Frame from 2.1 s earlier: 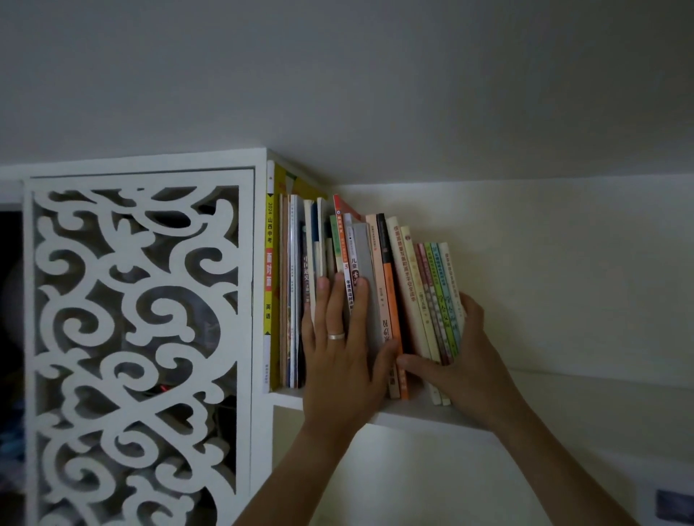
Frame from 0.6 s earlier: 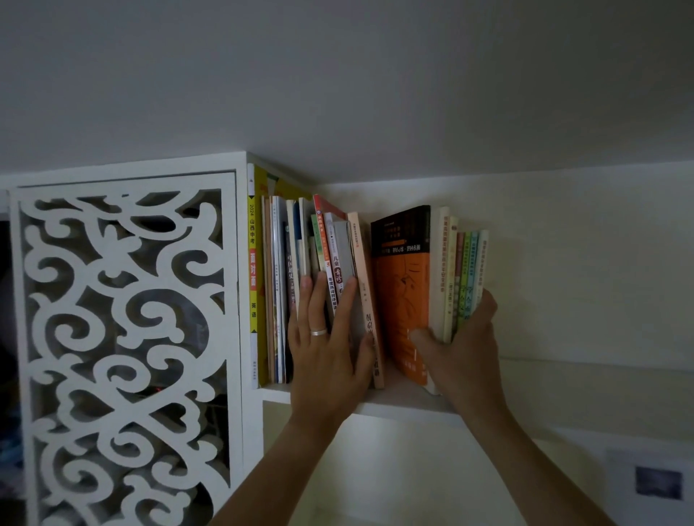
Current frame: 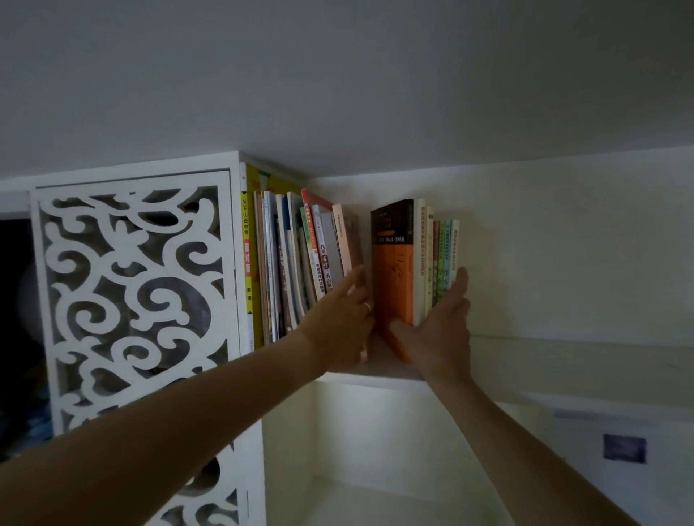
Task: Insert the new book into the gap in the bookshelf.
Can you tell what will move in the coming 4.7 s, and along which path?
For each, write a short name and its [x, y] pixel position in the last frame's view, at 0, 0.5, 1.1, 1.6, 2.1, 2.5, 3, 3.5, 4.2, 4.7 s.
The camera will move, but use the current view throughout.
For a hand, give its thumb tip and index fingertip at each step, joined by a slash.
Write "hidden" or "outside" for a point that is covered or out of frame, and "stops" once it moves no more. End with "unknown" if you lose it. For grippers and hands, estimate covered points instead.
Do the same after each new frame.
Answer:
pale pink salad cookbook: [350, 266] [368, 286] [379, 335] [348, 297] [385, 239] [400, 254] [379, 273] [378, 280] [345, 232] [345, 232]
orange and black book: [394, 278] [410, 277] [411, 267] [410, 272] [414, 267] [415, 273] [390, 282] [385, 281] [366, 286] [377, 302]
bunch of small thin colourful books: [446, 262] [464, 264] [464, 263] [463, 265] [460, 265] [455, 266] [445, 270] [463, 265] [459, 264] [455, 267]
cream white paperback: [419, 266] [435, 265] [436, 262] [436, 263] [433, 263] [427, 264] [417, 273] [423, 274] [418, 266] [414, 270]
pale yellow paperback: [428, 266] [446, 265] [446, 264] [446, 262] [442, 264] [437, 266] [429, 273] [447, 267] [441, 264] [438, 267]
left hand: [361, 338]/[363, 312] [360, 314]/[385, 310] [376, 323]/[390, 305] [329, 261]/[333, 259] [378, 239]/[377, 233] [406, 257]/[390, 238] [391, 261]/[386, 258] [381, 274]/[374, 220] [369, 311]/[382, 298] [370, 310]/[378, 280]
right hand: [389, 316]/[463, 265] [404, 320]/[461, 283] [399, 312]/[459, 288] [403, 320]/[457, 288] [402, 316]/[462, 284] [402, 312]/[460, 281] [406, 297]/[451, 272] [424, 297]/[464, 276] [420, 297]/[459, 278] [411, 296]/[454, 283]

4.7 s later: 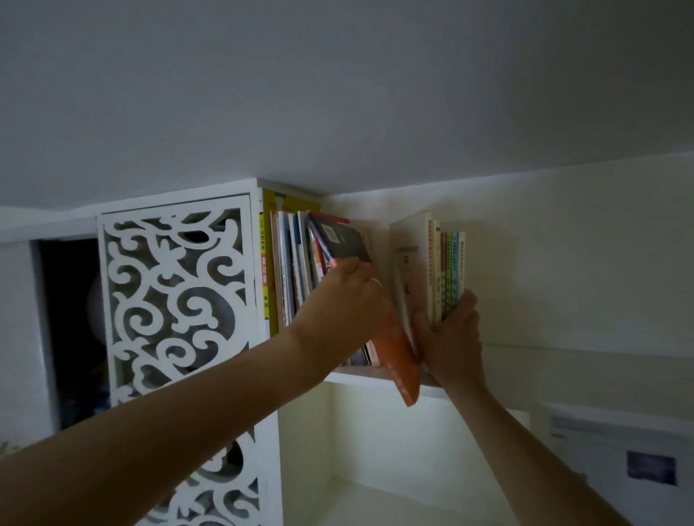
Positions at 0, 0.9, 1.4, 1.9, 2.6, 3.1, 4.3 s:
pale pink salad cookbook: [372, 352] [372, 352] [372, 352] [372, 352] [372, 352] [372, 352] [371, 281]
orange and black book: [374, 309] [379, 281] [382, 279] [358, 257] [349, 247] [349, 247] [383, 282]
bunch of small thin colourful books: [452, 277] [478, 275] [455, 272] [408, 286] [432, 277] [400, 287] [417, 271]
cream white paperback: [414, 280] [438, 281] [419, 276] [380, 280] [363, 267] [367, 280] [392, 280]
pale yellow paperback: [437, 277] [460, 275] [438, 276] [393, 287] [402, 285] [379, 284] [403, 279]
left hand: [368, 316]/[376, 289] [376, 260]/[376, 273] [385, 288]/[359, 259] [378, 288]/[351, 256] [370, 293]/[345, 261] [347, 287]/[336, 266] [361, 290]/[353, 272]
right hand: [409, 304]/[454, 292] [430, 318]/[480, 299] [407, 316]/[461, 290] [371, 341]/[414, 284] [419, 311]/[435, 299] [370, 333]/[416, 294] [380, 336]/[431, 274]

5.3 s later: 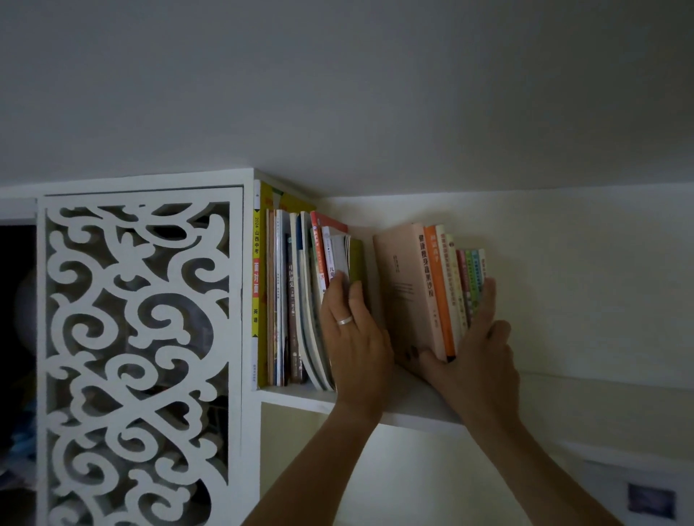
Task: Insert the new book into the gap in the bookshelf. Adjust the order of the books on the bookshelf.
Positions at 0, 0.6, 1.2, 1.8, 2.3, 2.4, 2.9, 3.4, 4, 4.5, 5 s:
pale pink salad cookbook: [415, 295] [421, 293] [417, 297] [417, 296] [389, 290] [368, 292] [360, 313] stops
orange and black book: [439, 293] [439, 292] [436, 295] [434, 294] [400, 291] [379, 292] [368, 312] stops
green flower-cover book with black spine: [351, 266] [355, 275] [361, 292] [359, 315] [355, 356] [348, 350] [369, 335] [383, 283] [426, 281] [527, 281] [531, 287]
bunch of small thin colourful books: [472, 284] [472, 285] [469, 287] [468, 287] [434, 282] [410, 282] [411, 298] [441, 344] [441, 344] [441, 344] [408, 293]
cream white paperback: [450, 291] [451, 290] [448, 294] [449, 293] [415, 289] [393, 291] [382, 311] stops
pale yellow paperback: [459, 289] [457, 289] [453, 291] [452, 292] [419, 286] [398, 290] [386, 310] stops
left hand: [365, 313]/[351, 286] [375, 334]/[348, 306] [374, 336]/[358, 324] [353, 362]/[348, 368] [312, 256]/[288, 229] [307, 242]/[295, 216] [331, 209]/[328, 195] [303, 205]/[323, 216] [353, 294]/[348, 291] [412, 334]/[405, 302] [461, 349]/[413, 314]
right hand: [415, 352]/[494, 284] [414, 349]/[495, 287] [409, 349]/[490, 287] [412, 351]/[490, 289] [378, 340]/[457, 283] [367, 340]/[439, 287] [382, 388]/[401, 309] [366, 333]/[385, 332] [439, 299]/[446, 299] [544, 320]/[557, 324] [541, 325]/[559, 326]

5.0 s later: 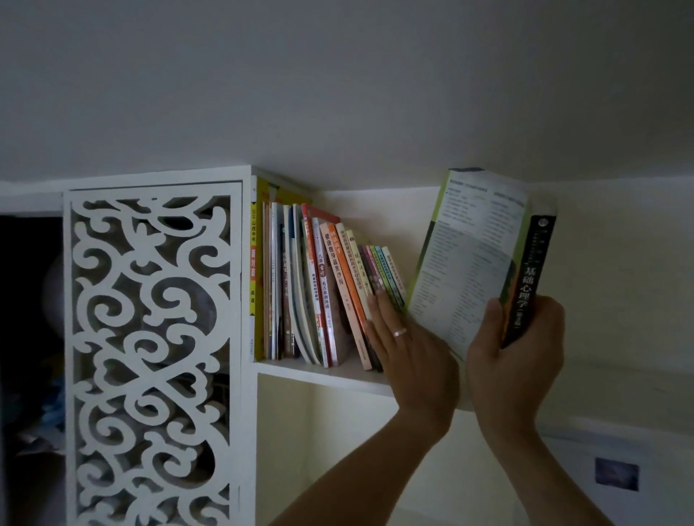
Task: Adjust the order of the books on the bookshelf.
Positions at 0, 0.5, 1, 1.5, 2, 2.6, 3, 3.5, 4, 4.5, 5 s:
green flower-cover book with black spine: [483, 269] [467, 272] [463, 272] [439, 290] [491, 266] [455, 300] [449, 300] [446, 287] [407, 280] [374, 286] [368, 283]
bunch of small thin colourful books: [385, 277] [384, 272] [390, 266] [384, 268] [382, 258] [382, 262] [426, 266] [480, 271] [428, 288] [402, 298] [392, 294]
left hand: [435, 329]/[392, 296] [456, 327]/[403, 286] [407, 283]/[395, 281] [403, 287]/[422, 294] [385, 270]/[410, 276] [389, 284]/[404, 279] [399, 278]/[417, 285] [418, 255]/[431, 265] [424, 267]/[386, 231] [383, 285]/[352, 249] [381, 284]/[352, 248]
right hand: [495, 303]/[510, 304] [476, 295]/[491, 299] [462, 287]/[474, 284] [433, 322]/[440, 320] [494, 295]/[491, 299] [475, 301]/[477, 308] [457, 303]/[469, 288] [429, 303]/[473, 289] [386, 335]/[437, 272] [379, 357]/[412, 287] [364, 354]/[402, 288]

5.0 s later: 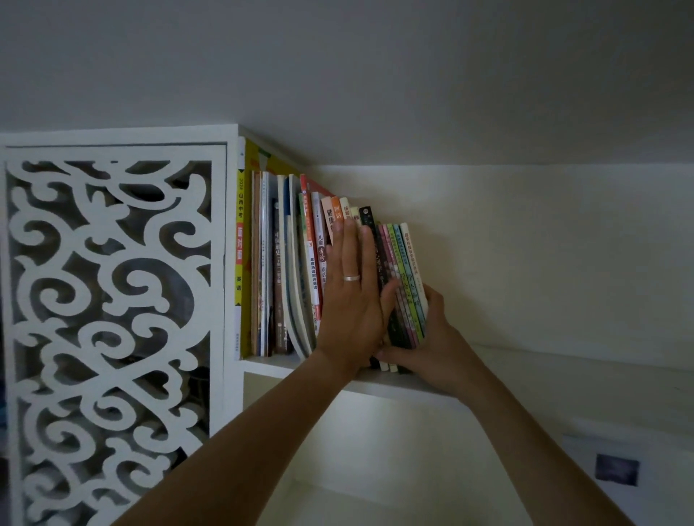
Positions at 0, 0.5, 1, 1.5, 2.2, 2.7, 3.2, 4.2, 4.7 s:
pale pink salad cookbook: [329, 215] [329, 215] [327, 270] [298, 261] [278, 218] stops
orange and black book: [337, 212] [337, 212] [351, 280] [325, 268] [317, 235] stops
green flower-cover book with black spine: [377, 271] [366, 271] [364, 268] [334, 264] [331, 270] stops
thin red book with red and white spine: [311, 255] [311, 255] [311, 255] [311, 255] [311, 255] [311, 255] [299, 245] [291, 262] [239, 241]
bunch of small thin colourful books: [403, 284] [390, 273] [389, 267] [361, 262] [347, 260] [360, 268] stops
cream white paperback: [346, 209] [346, 209] [362, 280] [338, 273] [338, 234] stops
pale yellow paperback: [356, 215] [356, 215] [370, 282] [345, 274] [343, 234] stops
left hand: [391, 272]/[358, 230] [343, 279]/[315, 247] [329, 282]/[306, 246] [317, 283]/[299, 241] [300, 286]/[290, 252] [316, 294]/[311, 299] [317, 285]/[302, 269] [303, 289]/[302, 264] [243, 292]/[263, 255]
right hand: [371, 352]/[411, 277] [355, 344]/[416, 271] [355, 340]/[414, 278] [316, 337]/[396, 269] [307, 329]/[401, 266] [314, 327]/[386, 264] [314, 326]/[387, 264] [313, 328]/[384, 265] [315, 328]/[381, 269]

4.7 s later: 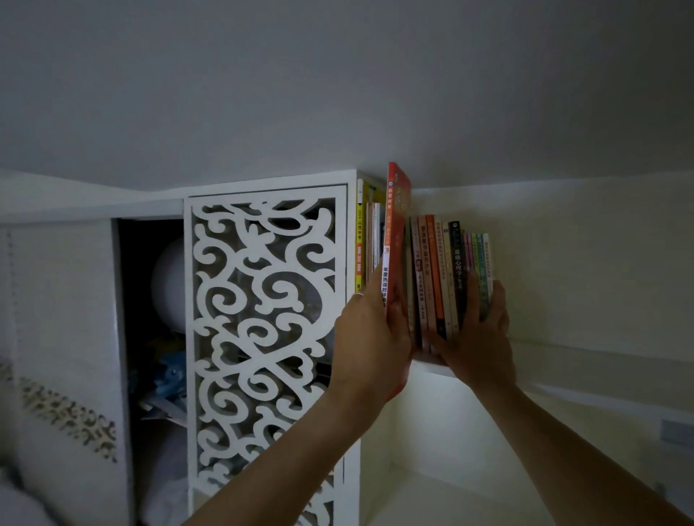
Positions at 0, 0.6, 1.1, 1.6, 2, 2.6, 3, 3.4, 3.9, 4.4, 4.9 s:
thin red book with red and white spine: [395, 260] [361, 254] [354, 257] [358, 253] [358, 262] [360, 256] [366, 264] [360, 267] [368, 252] [367, 233] [367, 233]
left hand: [387, 293]/[395, 268] [352, 289]/[361, 265] [349, 295]/[357, 258] [354, 298]/[358, 258] [357, 306]/[356, 271] [361, 300]/[362, 269] [370, 295]/[361, 261] [358, 300]/[353, 281] [375, 282]/[359, 258] [386, 289]/[367, 256] [387, 294]/[375, 261]
right hand: [420, 325]/[474, 276] [395, 298]/[437, 261] [363, 299]/[427, 262] [365, 294]/[427, 261] [368, 291]/[427, 260] [379, 275]/[433, 256] [382, 276]/[434, 258] [381, 279]/[435, 259] [394, 290]/[437, 261] [436, 301]/[457, 263] [432, 312]/[495, 256]

